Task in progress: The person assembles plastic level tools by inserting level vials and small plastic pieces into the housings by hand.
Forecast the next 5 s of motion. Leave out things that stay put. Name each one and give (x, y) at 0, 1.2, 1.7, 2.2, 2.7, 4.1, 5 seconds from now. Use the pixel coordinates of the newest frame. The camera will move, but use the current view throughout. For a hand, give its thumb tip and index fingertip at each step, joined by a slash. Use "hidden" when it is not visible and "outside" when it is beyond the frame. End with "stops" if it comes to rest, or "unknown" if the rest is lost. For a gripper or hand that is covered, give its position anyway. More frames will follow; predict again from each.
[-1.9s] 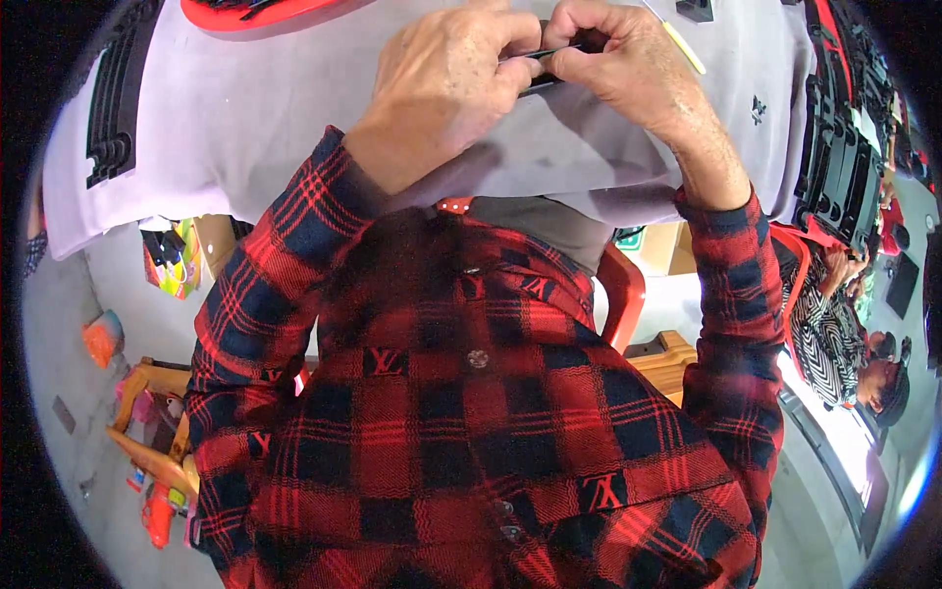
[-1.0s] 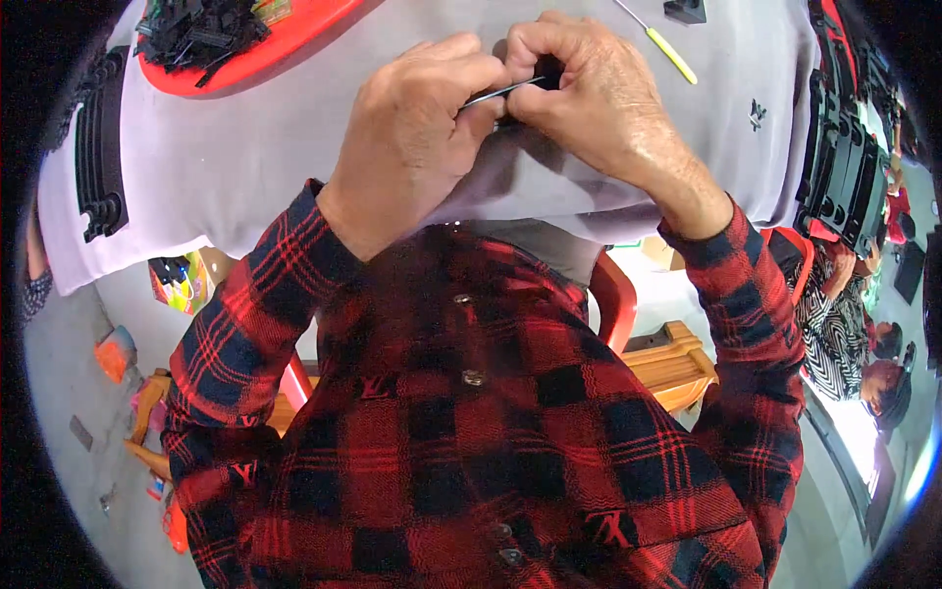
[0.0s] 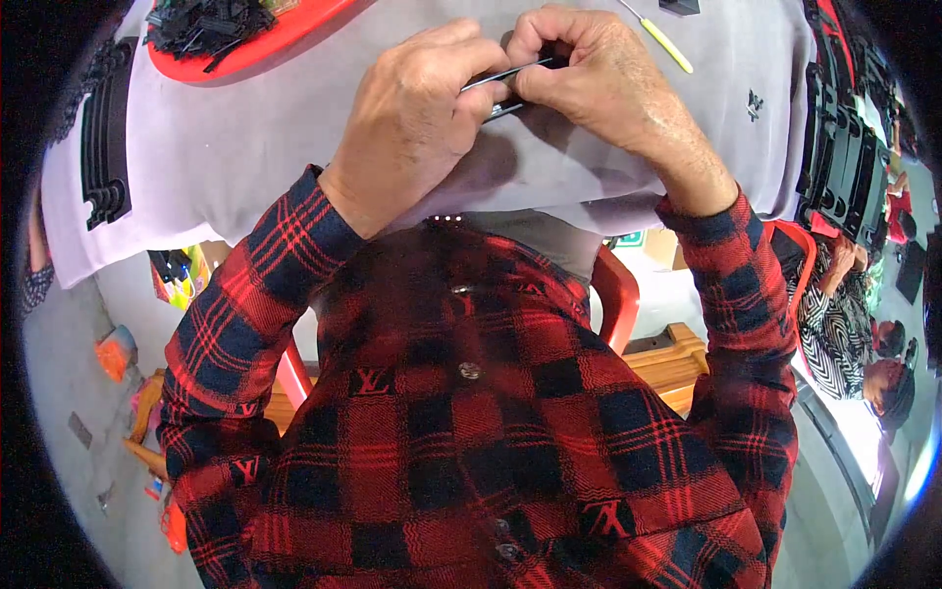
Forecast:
black plastic level housing: (497, 91) (484, 93) (488, 93) (482, 94) (485, 95) (487, 88) (469, 94)
left hand: (498, 90)/(501, 70) (476, 88)/(507, 63) (482, 90)/(497, 67) (485, 91)/(496, 65) (475, 97)/(502, 77) (471, 84)/(477, 66) (434, 94)/(430, 63)
right hand: (515, 75)/(529, 69) (510, 74)/(525, 67) (517, 75)/(530, 73) (509, 80)/(526, 80) (500, 84)/(526, 79) (516, 74)/(532, 73) (538, 63)/(520, 59)

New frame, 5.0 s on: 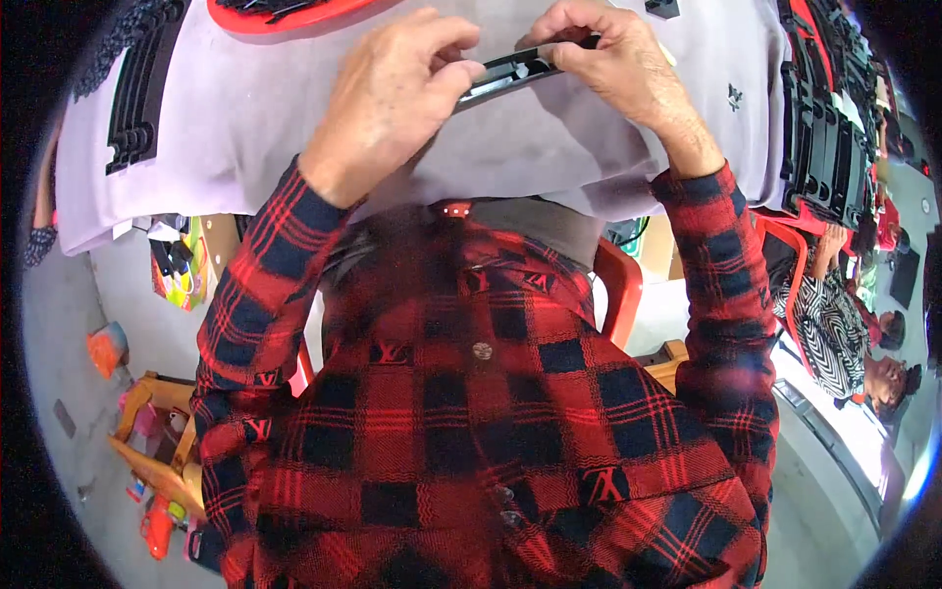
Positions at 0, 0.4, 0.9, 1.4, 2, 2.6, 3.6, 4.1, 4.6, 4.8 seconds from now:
black plastic level housing: (493, 77) (469, 89) (465, 92) (467, 94) (465, 93) (467, 97) (514, 70) (504, 70) (513, 66) (520, 67)
left hand: (464, 72)/(460, 49) (453, 121)/(448, 72) (451, 117)/(452, 76) (452, 122)/(453, 82) (462, 122)/(456, 75) (460, 126)/(458, 78) (477, 117)/(508, 74) (486, 122)/(515, 86) (487, 113)/(517, 82) (488, 110)/(516, 83)
right hand: (551, 55)/(536, 50) (537, 94)/(519, 54) (498, 111)/(486, 84) (494, 122)/(485, 101) (489, 125)/(482, 102) (514, 122)/(484, 98) (560, 86)/(548, 61) (538, 104)/(523, 67) (552, 95)/(539, 44) (555, 95)/(541, 54)

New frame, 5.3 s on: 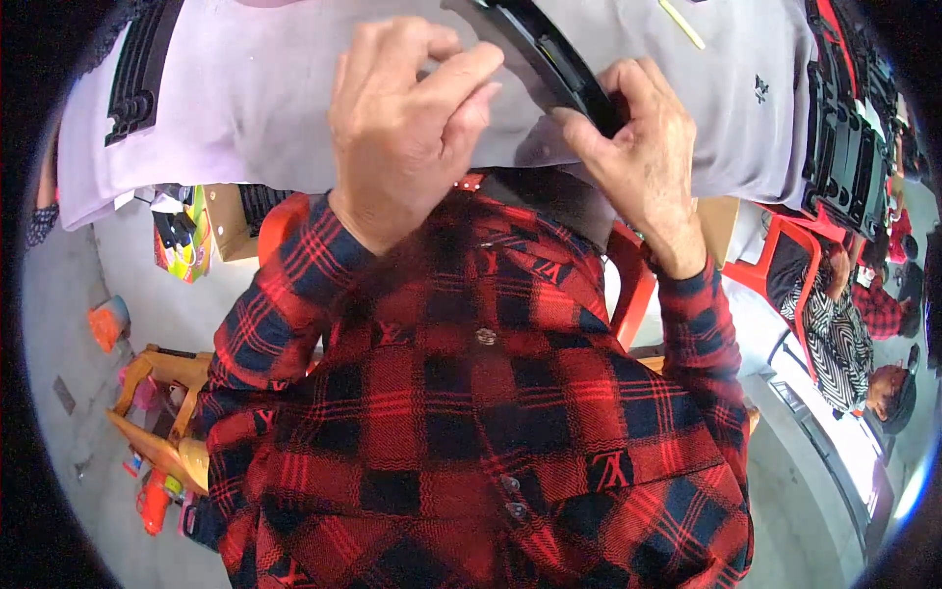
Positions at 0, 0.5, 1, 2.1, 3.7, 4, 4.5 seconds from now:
black plastic level housing: (548, 56) (563, 60) (546, 56) (500, 50) (484, 53) (462, 57) (450, 49)
left hand: (491, 91)/(493, 56) (588, 92)/(559, 35) (508, 69)/(550, 24) (497, 75)/(532, 53) (489, 82)/(518, 59) (462, 74)/(492, 51) (448, 68)/(477, 46)
right hand: (568, 119)/(602, 97) (517, 135)/(571, 101) (607, 57)/(615, 48) (563, 47)/(565, 40) (539, 61)/(531, 45) (503, 58)/(498, 46) (479, 54)/(472, 40)

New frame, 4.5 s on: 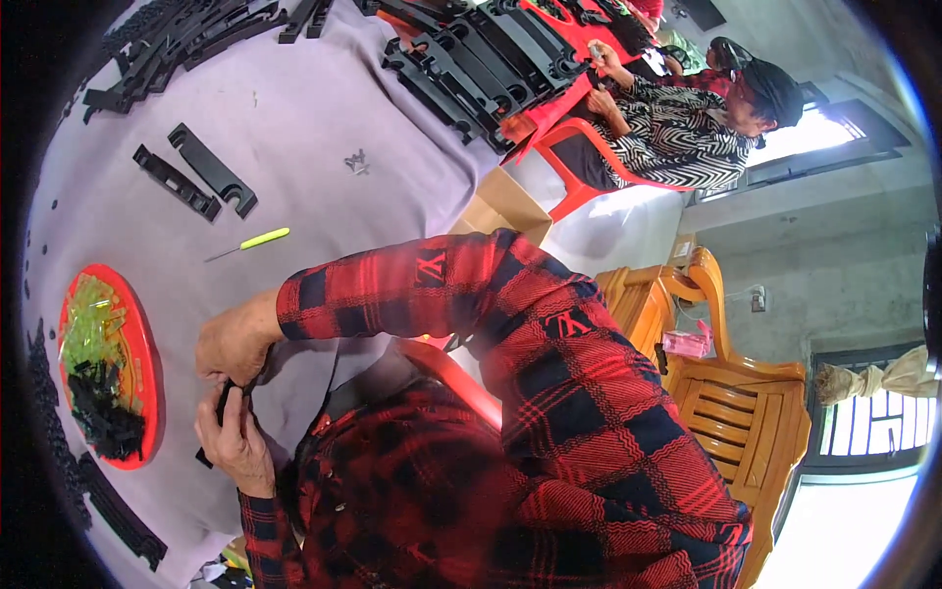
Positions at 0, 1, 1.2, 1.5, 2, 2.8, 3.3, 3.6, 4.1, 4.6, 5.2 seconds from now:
black plastic level housing: (225, 398) (228, 398) (227, 399) (238, 397) (233, 391) (243, 371) (249, 375) (247, 371) (170, 472) (120, 487) (119, 480)
left hand: (236, 406)/(231, 384) (239, 408)/(232, 385) (241, 406)/(235, 383) (249, 404)/(243, 381) (250, 392)/(243, 373) (242, 397)/(206, 372) (245, 397)/(218, 375) (245, 394)/(218, 373) (190, 494)/(166, 495) (135, 499)/(123, 508) (128, 481)/(118, 497)
right hand: (237, 381)/(227, 376) (238, 377)/(230, 373) (240, 378)/(232, 376) (250, 377)/(241, 375) (251, 372)/(241, 358) (277, 378)/(256, 354) (273, 391)/(264, 367) (271, 390)/(259, 364) (269, 352)/(259, 345) (267, 363)/(264, 360) (268, 363)/(265, 360)

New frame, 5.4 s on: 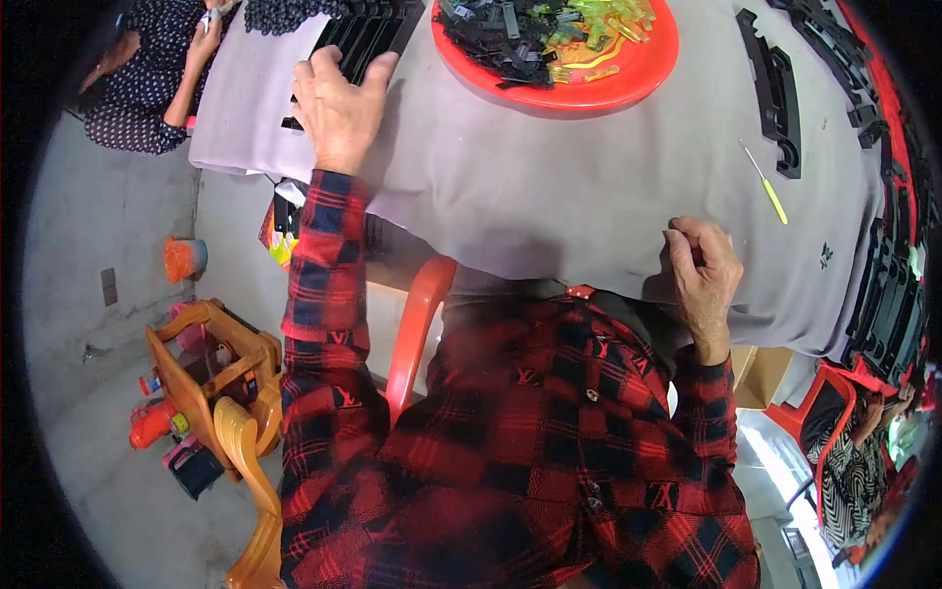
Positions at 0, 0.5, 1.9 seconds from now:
stack of black level housings: (353, 52) (351, 59) (278, 218)
left hand: (381, 63)/(335, 52) (358, 58)/(319, 35) (308, 223)/(256, 224)
right hand: (672, 234)/(676, 229) (674, 231)/(677, 228) (659, 208)/(663, 202)

